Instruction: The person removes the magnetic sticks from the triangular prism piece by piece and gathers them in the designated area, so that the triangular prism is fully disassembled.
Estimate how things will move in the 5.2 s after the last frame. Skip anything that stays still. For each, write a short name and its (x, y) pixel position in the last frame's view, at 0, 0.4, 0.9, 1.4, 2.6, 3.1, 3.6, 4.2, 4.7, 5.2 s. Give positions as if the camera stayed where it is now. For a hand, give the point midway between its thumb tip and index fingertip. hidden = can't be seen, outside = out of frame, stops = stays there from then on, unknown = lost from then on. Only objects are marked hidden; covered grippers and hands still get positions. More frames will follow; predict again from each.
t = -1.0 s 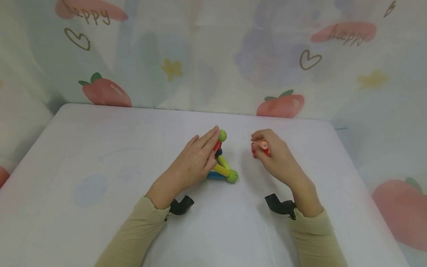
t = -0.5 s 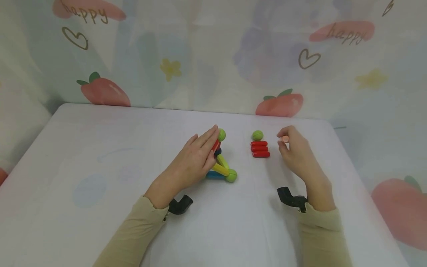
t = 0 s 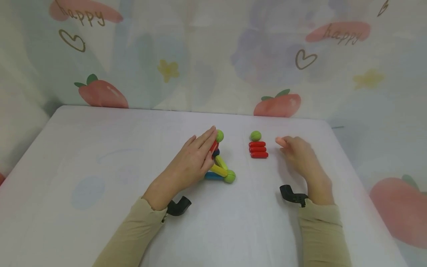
right hand: (286, 143) (287, 142) (283, 144) (282, 144) (256, 148) (223, 169) (219, 170) stops

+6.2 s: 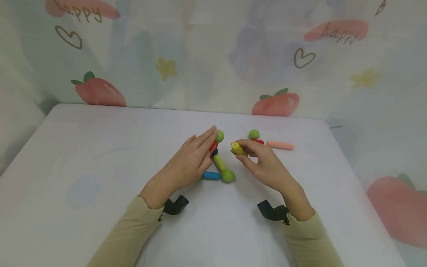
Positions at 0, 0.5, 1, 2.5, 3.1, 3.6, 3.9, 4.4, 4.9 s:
long yellow magnetic stick: (238, 149) (267, 138) (278, 140) (278, 151) (277, 150) (281, 151) stops
dark red magnetic ball: hidden hidden hidden hidden hidden hidden hidden (209, 167) (220, 170)
short red magnetic stick: hidden hidden hidden hidden hidden hidden hidden (200, 172) (209, 178)
colorful magnetic stick-and-ball structure: (215, 163) (215, 163) (215, 163) (215, 163) (215, 163) (213, 164) (212, 164) (210, 163) (205, 164)
right hand: (242, 153) (270, 141) (279, 141) (283, 151) (286, 149) (256, 147) (230, 159) (215, 168) (220, 171)

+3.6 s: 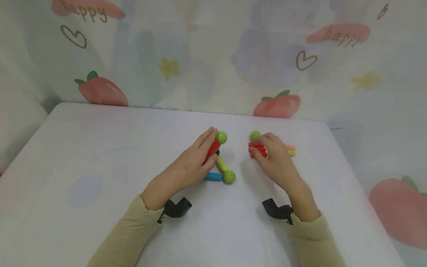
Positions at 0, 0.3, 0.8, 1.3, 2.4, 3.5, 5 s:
dark red magnetic ball: hidden hidden (211, 167) (221, 170) (234, 156) (246, 148) (258, 125)
short red magnetic stick: hidden hidden (202, 172) (211, 178) (230, 165) stops
left hand: (224, 143) (225, 142) (220, 141) (216, 140) (225, 156) (225, 158) (225, 151)
right hand: (258, 148) (231, 159) (217, 168) (222, 171) (234, 161) (245, 149) (259, 129)

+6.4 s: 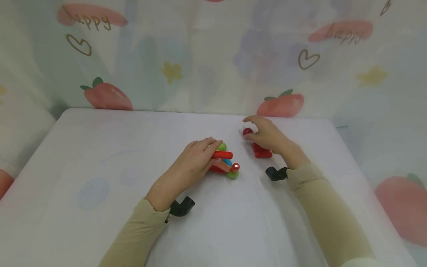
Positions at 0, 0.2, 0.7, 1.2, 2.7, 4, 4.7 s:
right hand: (252, 130) (254, 129) (250, 158) (245, 169) (242, 170) stops

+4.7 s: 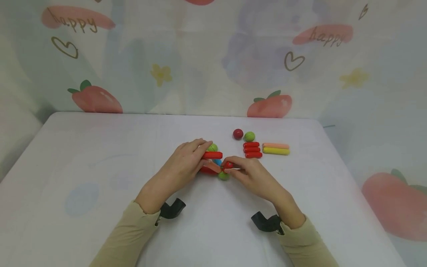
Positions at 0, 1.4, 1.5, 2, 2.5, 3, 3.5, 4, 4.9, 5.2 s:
short red magnetic stick: (228, 165) (243, 153) (245, 152) (248, 147) (250, 147) (253, 154) (253, 160) stops
right hand: (231, 170) (244, 155) (246, 152) (252, 151) (255, 149) (258, 155) (257, 161) (260, 160) (217, 156) (214, 157)

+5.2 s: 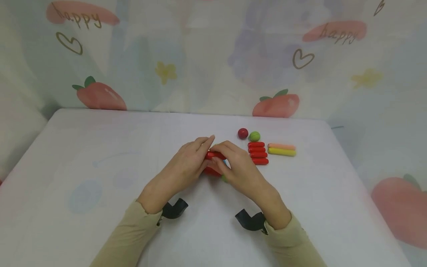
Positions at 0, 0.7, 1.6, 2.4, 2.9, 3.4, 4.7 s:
short red magnetic stick: (216, 155) (216, 155) (240, 155) (262, 158) (260, 161) (260, 163) (264, 167)
right hand: (218, 157) (220, 157) (243, 157) (268, 160) (267, 163) (264, 165) (235, 169)

